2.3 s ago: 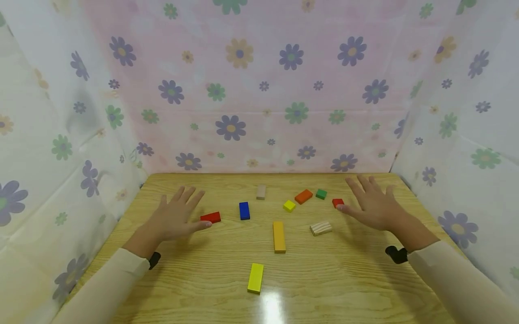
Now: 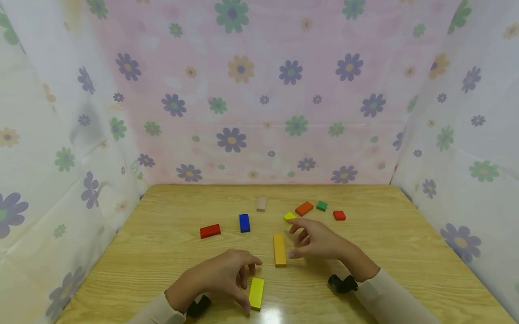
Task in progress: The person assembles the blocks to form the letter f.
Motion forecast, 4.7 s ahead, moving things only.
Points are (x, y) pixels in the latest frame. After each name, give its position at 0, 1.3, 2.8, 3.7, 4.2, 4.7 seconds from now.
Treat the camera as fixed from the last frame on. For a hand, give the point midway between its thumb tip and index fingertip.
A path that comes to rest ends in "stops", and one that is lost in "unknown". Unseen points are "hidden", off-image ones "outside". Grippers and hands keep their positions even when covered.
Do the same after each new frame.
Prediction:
long yellow block: (256, 293) (257, 294) (268, 289) stops
long light orange block: (280, 250) (279, 249) (272, 251) (270, 254) stops
left hand: (262, 287) (258, 300) (270, 296) (271, 298) stops
right hand: (292, 238) (286, 251) (279, 252) stops

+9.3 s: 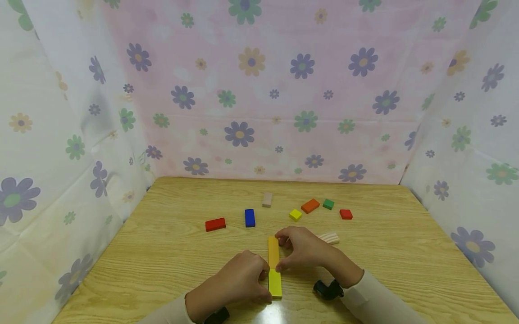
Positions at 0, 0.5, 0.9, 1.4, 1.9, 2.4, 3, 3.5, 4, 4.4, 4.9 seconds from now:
left hand: (270, 294) (270, 295) (270, 293) (275, 289) (272, 266) (265, 240) (256, 221) stops

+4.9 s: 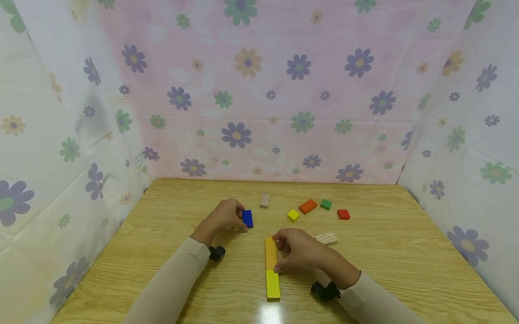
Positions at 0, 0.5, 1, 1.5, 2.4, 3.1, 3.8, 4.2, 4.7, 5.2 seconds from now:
blue block: (247, 219) (249, 219) (254, 219) (259, 220) (268, 222) (269, 224) stops
left hand: (251, 221) (252, 221) (257, 220) (263, 222) (270, 225) (272, 226) (271, 219) (272, 222) stops

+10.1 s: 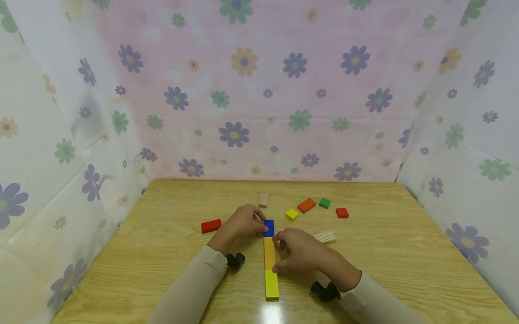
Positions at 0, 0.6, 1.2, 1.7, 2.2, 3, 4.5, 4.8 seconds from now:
right hand: (276, 257) (276, 256) (276, 256) (284, 242) (303, 231) (325, 231) (331, 240) (331, 239)

